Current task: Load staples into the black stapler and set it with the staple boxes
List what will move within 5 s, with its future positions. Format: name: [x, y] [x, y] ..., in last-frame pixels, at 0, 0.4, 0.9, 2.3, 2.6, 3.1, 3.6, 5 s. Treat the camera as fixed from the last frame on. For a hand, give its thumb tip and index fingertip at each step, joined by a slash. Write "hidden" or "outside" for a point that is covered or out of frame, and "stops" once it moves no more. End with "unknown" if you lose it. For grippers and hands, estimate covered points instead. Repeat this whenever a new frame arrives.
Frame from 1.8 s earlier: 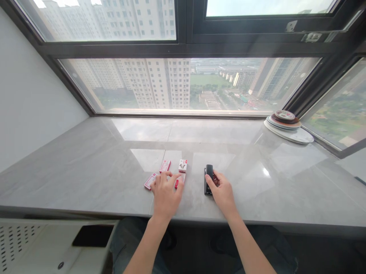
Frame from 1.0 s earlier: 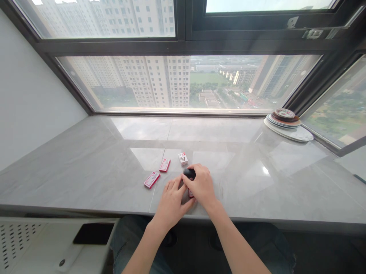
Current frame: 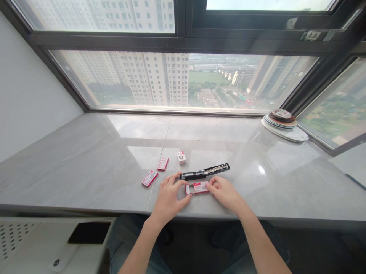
black stapler: [205, 172] [205, 172] [205, 172] [191, 170] [193, 169] [195, 171] [201, 175] [147, 162]
pink staple box: [198, 188] [191, 189] [187, 188] [195, 186] [190, 186] [157, 181] [173, 174] hidden
small white staple box: [182, 157] [182, 157] [182, 157] [182, 157] [182, 157] [182, 157] [182, 157] [141, 155]
left hand: [188, 194]/[189, 186] [188, 193]/[191, 182] [188, 193]/[190, 185] [196, 191]/[192, 176] [188, 190]/[189, 185] [162, 183]/[157, 184] [177, 173]/[174, 157] [142, 162]/[144, 158]
right hand: [207, 183]/[210, 188] [191, 175]/[190, 176] [190, 187]/[188, 189] [192, 174]/[193, 170] [196, 173]/[194, 168] [199, 174]/[198, 170] [200, 173]/[200, 166] [145, 162]/[147, 158]

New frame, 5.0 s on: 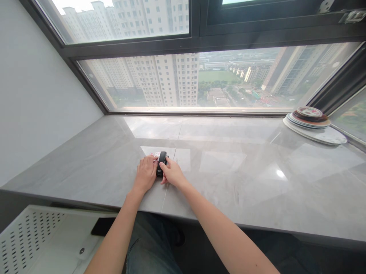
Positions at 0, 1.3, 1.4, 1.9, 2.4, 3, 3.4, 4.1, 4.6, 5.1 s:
left hand: [156, 163]/[158, 159] [206, 188]/[206, 172] unknown
right hand: [160, 163]/[161, 158] [220, 189]/[219, 173] [221, 189]/[219, 173] unknown

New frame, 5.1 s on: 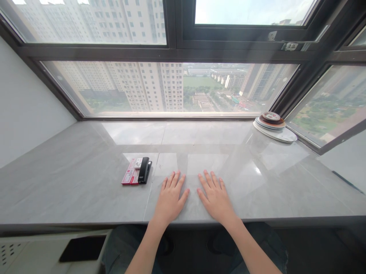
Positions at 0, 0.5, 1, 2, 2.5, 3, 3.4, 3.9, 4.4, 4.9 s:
black stapler: [145, 170] [145, 170] [145, 170] [186, 168] [201, 168] stops
pink staple box: [134, 177] [134, 177] [134, 177] [134, 177] [134, 177] [134, 177] [135, 179] [186, 187] [197, 186] [189, 186]
right hand: [200, 190]/[199, 175] [201, 191]/[199, 175] [141, 175]/[155, 154] [180, 167]/[181, 163] [225, 160]/[217, 160] [218, 178]/[222, 170] [208, 184]/[205, 184] [196, 185]/[195, 192] [206, 182]/[210, 185] [194, 184]/[193, 185]

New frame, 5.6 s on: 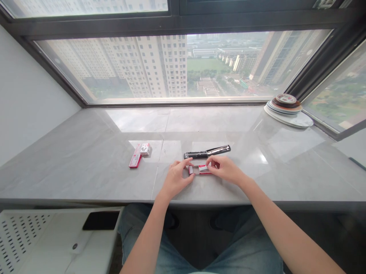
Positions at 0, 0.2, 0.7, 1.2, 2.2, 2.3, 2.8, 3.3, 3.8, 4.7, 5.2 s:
black stapler: [206, 153] [206, 153] [206, 153] [210, 159] [210, 158] [210, 158] [193, 159] [211, 159] [199, 161] stops
pink staple box: [202, 170] [199, 171] [195, 173] [198, 174] [198, 174] [198, 174] [198, 174] [195, 170] [190, 165] stops
pink staple box: [135, 161] [135, 161] [135, 161] [135, 161] [135, 161] [135, 161] [135, 161] [135, 161] [135, 161] [176, 169] [192, 167]
silver strip of staples: [203, 167] [203, 169] [193, 171] [195, 158] hidden hidden hidden hidden hidden hidden hidden
left hand: [193, 175]/[195, 160] [191, 169]/[192, 159] [188, 160]/[183, 150] [192, 167]/[192, 161] [192, 166]/[192, 160] [191, 166]/[191, 160] [192, 167]/[192, 160] [190, 180]/[209, 174] [190, 175]/[192, 152] [178, 175]/[178, 162] [198, 179]/[197, 161]
right hand: [209, 167]/[208, 167] [208, 174]/[206, 166] [194, 176]/[193, 172] [197, 159]/[196, 157] [225, 161]/[226, 159] [226, 156]/[226, 150] [196, 162]/[193, 158] [209, 155]/[210, 155] [199, 158]/[199, 154] [200, 159]/[200, 156] [199, 159]/[200, 156]

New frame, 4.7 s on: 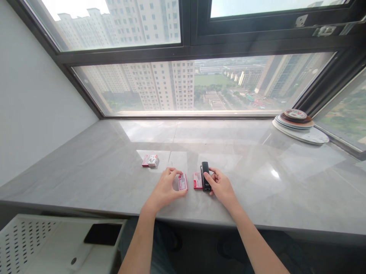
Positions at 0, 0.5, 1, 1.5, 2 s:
pink staple box: [182, 183] [199, 182] [198, 182] [198, 182] hidden
pink staple box: [146, 161] [146, 161] [146, 160] [164, 174] [200, 180]
left hand: [184, 189]/[184, 176] [204, 195]/[204, 176] [145, 163]/[146, 153] [166, 180]/[163, 168] [203, 192]/[202, 173]

